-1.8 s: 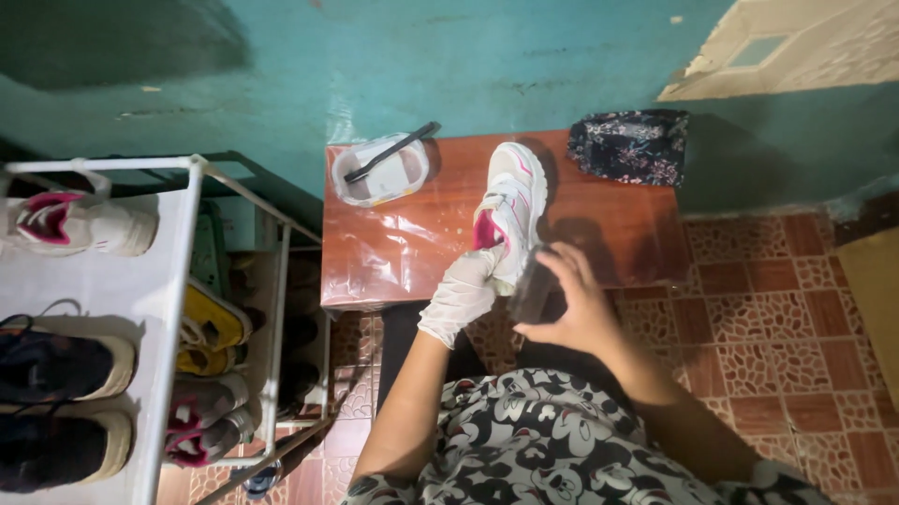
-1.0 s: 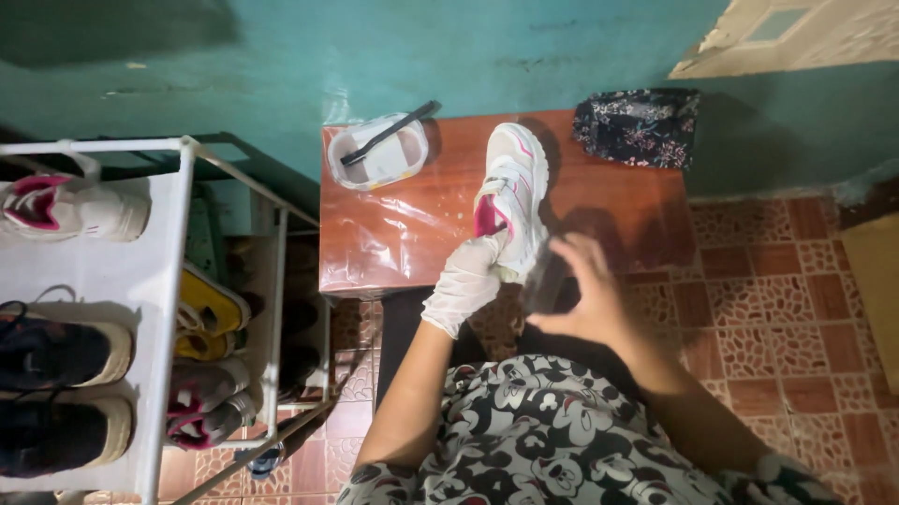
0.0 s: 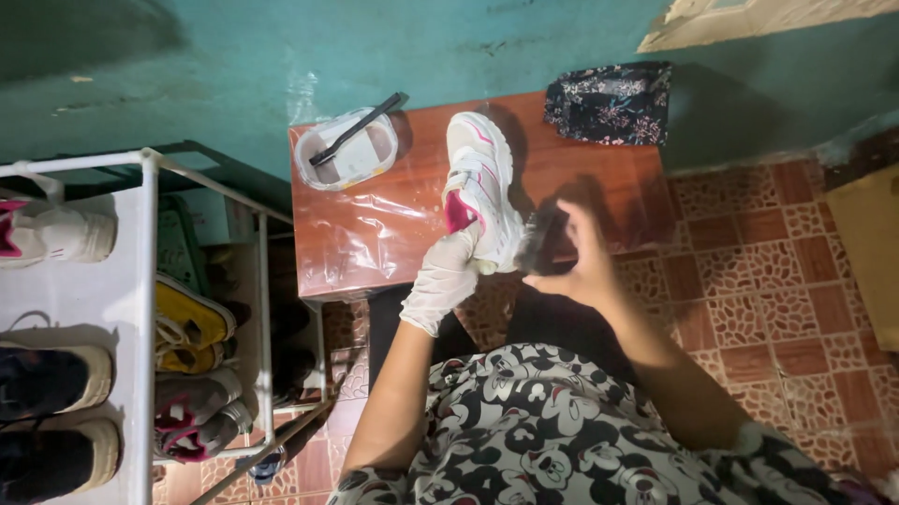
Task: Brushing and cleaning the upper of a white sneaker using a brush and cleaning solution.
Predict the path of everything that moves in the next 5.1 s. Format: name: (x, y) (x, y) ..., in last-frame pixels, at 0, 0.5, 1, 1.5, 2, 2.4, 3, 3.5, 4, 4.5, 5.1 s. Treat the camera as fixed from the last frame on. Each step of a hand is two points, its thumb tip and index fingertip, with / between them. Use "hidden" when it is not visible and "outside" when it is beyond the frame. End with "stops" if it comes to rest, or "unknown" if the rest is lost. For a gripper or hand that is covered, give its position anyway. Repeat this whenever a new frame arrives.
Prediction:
white sneaker with pink trim: (482, 189) (479, 191) (478, 189) (469, 186) (465, 198) (461, 197) (459, 207) (456, 209) (455, 203) (458, 199) (464, 217)
dark wide shoe brush: (539, 240) (531, 249) (522, 270) (517, 246) (539, 231) (508, 261) (509, 260) (505, 268) (499, 268) (521, 241) (539, 214)
left hand: (490, 263)/(482, 220) (481, 262)/(478, 231) (484, 261)/(480, 226) (499, 268)/(500, 240) (492, 274)/(489, 227) (506, 274)/(500, 237) (492, 263)/(482, 251) (483, 270)/(474, 258) (489, 273)/(481, 264) (514, 269)/(499, 264) (526, 292)/(522, 227)
right hand: (528, 284)/(562, 201) (524, 294)/(548, 217) (511, 303)/(535, 230) (509, 285)/(541, 213) (522, 272)/(561, 194) (504, 303)/(520, 220) (508, 306)/(521, 233) (500, 310)/(507, 244) (500, 306)/(498, 241) (529, 288)/(527, 230) (549, 232)/(551, 201)

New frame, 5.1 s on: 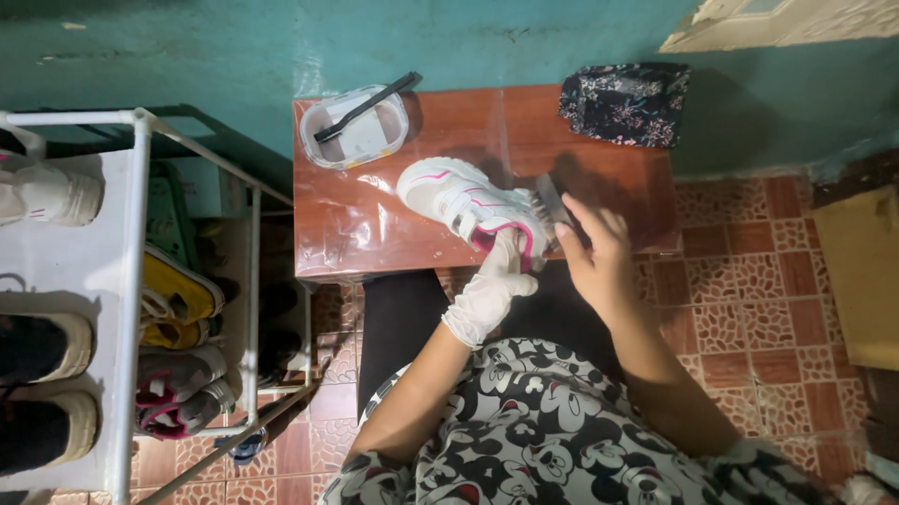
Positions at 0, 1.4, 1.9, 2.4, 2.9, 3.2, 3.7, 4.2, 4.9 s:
white sneaker with pink trim: (472, 206) (456, 213) (460, 214) (459, 214) (459, 216) (457, 210) stops
dark wide shoe brush: (551, 209) (536, 207) (538, 207) (530, 192) (527, 178) (549, 217) (526, 185) stops
left hand: (531, 287)/(531, 220) (529, 267)/(498, 205) (538, 273)/(504, 175) (539, 274)/(502, 186) (537, 271)/(504, 193) (538, 265)/(495, 174) (520, 256)/(489, 188) (540, 265)/(488, 175) (536, 269)/(481, 173)
right hand: (559, 228)/(564, 196) (552, 231)/(553, 195) (554, 234)/(553, 198) (545, 213)/(543, 181) (540, 204)/(541, 170) (562, 242)/(562, 208) (536, 212)/(538, 181) (539, 213)/(540, 180) (530, 214)/(532, 182)

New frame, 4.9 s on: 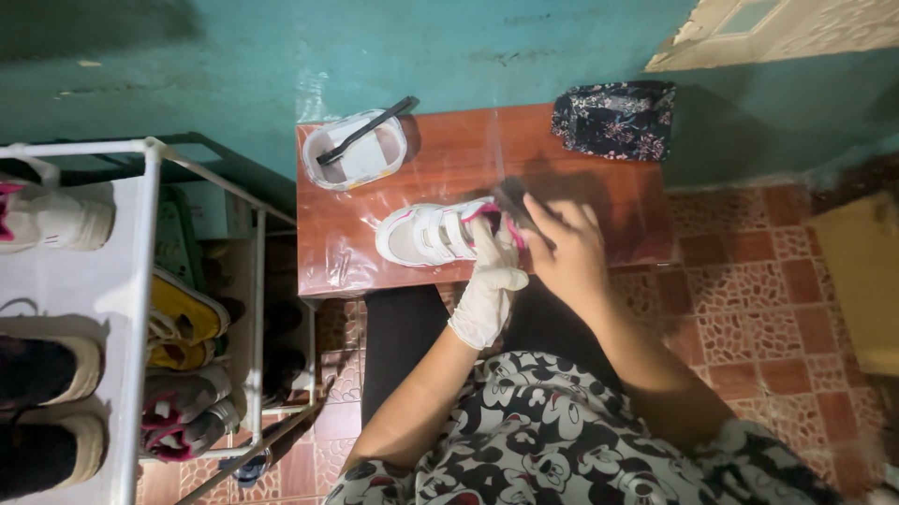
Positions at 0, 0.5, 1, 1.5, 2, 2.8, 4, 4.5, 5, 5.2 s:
white sneaker with pink trim: (448, 233) (449, 232) (452, 229) (452, 229) (456, 239) (455, 243) (461, 238) (466, 234) (459, 232) (457, 232)
dark wide shoe brush: (515, 203) (534, 230) (549, 256) (536, 210) (507, 198) (504, 206) (509, 197) (563, 214) (546, 242) (530, 214)
left hand: (532, 286)/(477, 194) (529, 288)/(475, 196) (529, 285)/(482, 191) (528, 283)/(481, 189) (535, 307)/(482, 210) (538, 311)/(491, 215) (537, 302)/(493, 208) (534, 297)/(492, 206) (522, 290)/(492, 227) (515, 281)/(491, 223)
right hand: (526, 232)/(526, 201) (538, 252)/(543, 218) (551, 281)/(557, 250) (538, 229)/(548, 198) (525, 220)/(519, 194) (533, 225)/(513, 207) (530, 217)/(521, 195) (576, 228)/(575, 200) (562, 268)/(556, 241) (549, 240)/(542, 213)

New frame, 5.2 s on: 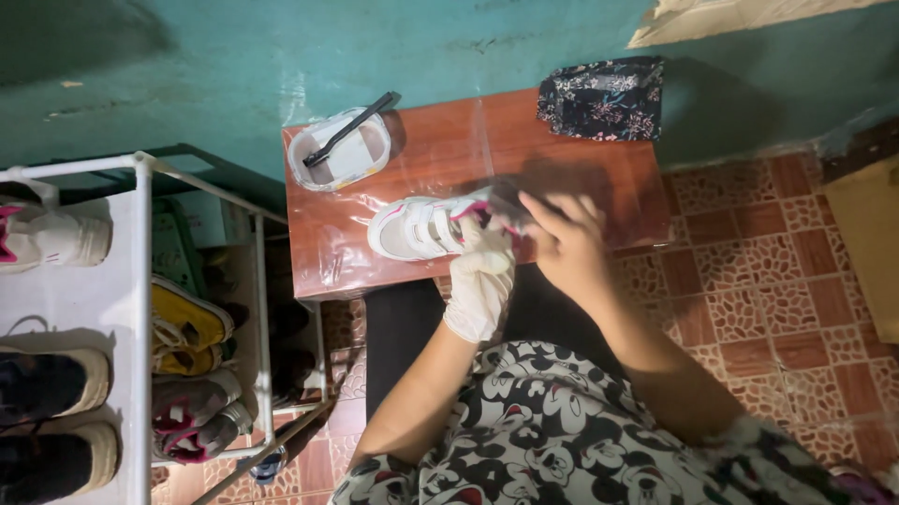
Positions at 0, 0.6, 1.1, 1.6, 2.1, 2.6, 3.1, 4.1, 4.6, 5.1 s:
white sneaker with pink trim: (441, 226) (433, 219) stops
dark wide shoe brush: (511, 203) (511, 186) (520, 186) (523, 213) (514, 213) (516, 198) (500, 170) (509, 178) (514, 198) (521, 214)
left hand: (502, 271)/(475, 214) (491, 234)/(466, 205) (498, 209)/(486, 192) (507, 223)/(488, 182) (513, 206)/(484, 196) (494, 221)/(486, 187) (498, 200)/(484, 178) (514, 194)/(490, 184) (524, 193)/(496, 190) (526, 185)/(497, 191)
right hand: (533, 228)/(523, 201) (523, 205)/(522, 177) (525, 205)/(534, 172) (514, 239)/(536, 199) (517, 240)/(529, 204) (521, 226)/(524, 188) (511, 186)/(513, 150) (515, 191)/(519, 158) (516, 216)/(524, 179) (525, 239)/(533, 201)

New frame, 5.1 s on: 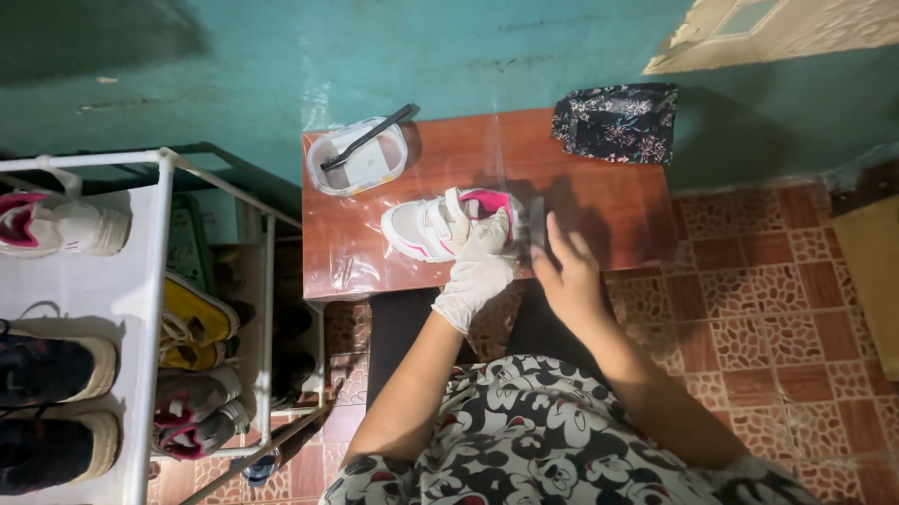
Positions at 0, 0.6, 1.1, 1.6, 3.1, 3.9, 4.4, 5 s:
white sneaker with pink trim: (448, 224) (456, 228) (457, 227) (454, 232) (474, 229) (459, 248) (493, 251) (495, 241)
dark wide shoe brush: (535, 229) (549, 240) (548, 259) (547, 250) (612, 234) (501, 271) (528, 270) (561, 254)
left hand: (543, 201)/(513, 205) (509, 209)/(521, 223) (521, 200)/(517, 221) (520, 262)/(500, 211) (449, 209)/(449, 198) (434, 250)/(428, 238) (497, 225)/(489, 229) (512, 226)/(509, 223)
right hand: (537, 254)/(548, 217) (550, 257)/(563, 224) (553, 271)/(563, 239) (544, 270)/(557, 239) (611, 255)/(620, 223) (514, 278)/(502, 248) (547, 269)/(532, 245) (537, 291)/(554, 237)

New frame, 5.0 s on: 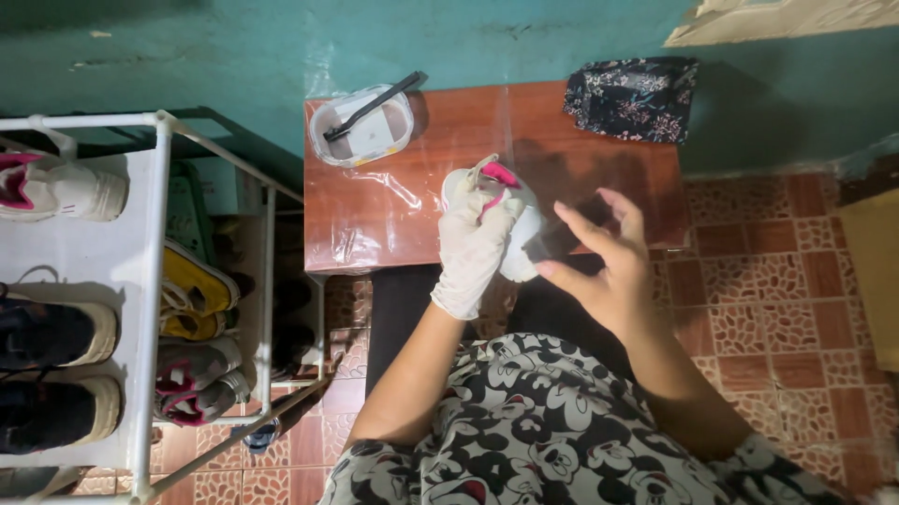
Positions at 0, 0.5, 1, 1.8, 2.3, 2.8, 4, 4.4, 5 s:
dark wide shoe brush: (569, 231) (548, 262) (548, 259) (562, 216) (556, 218) (545, 259) (543, 258) (565, 222) (553, 243)
left hand: (519, 201)/(517, 197) (534, 195)/(527, 216) (524, 205)/(517, 216) (521, 208)/(509, 220) (512, 207)/(497, 220) (522, 208)/(512, 216) (516, 202)/(497, 218) (504, 204)/(484, 218) (519, 225)/(497, 228)
right hand: (542, 268)/(562, 213) (526, 298)/(556, 236) (523, 301)/(561, 242) (561, 247)/(604, 172) (543, 250)/(588, 180) (522, 291)/(555, 237) (520, 302)/(557, 233) (546, 260)/(595, 181) (536, 275)/(576, 206)

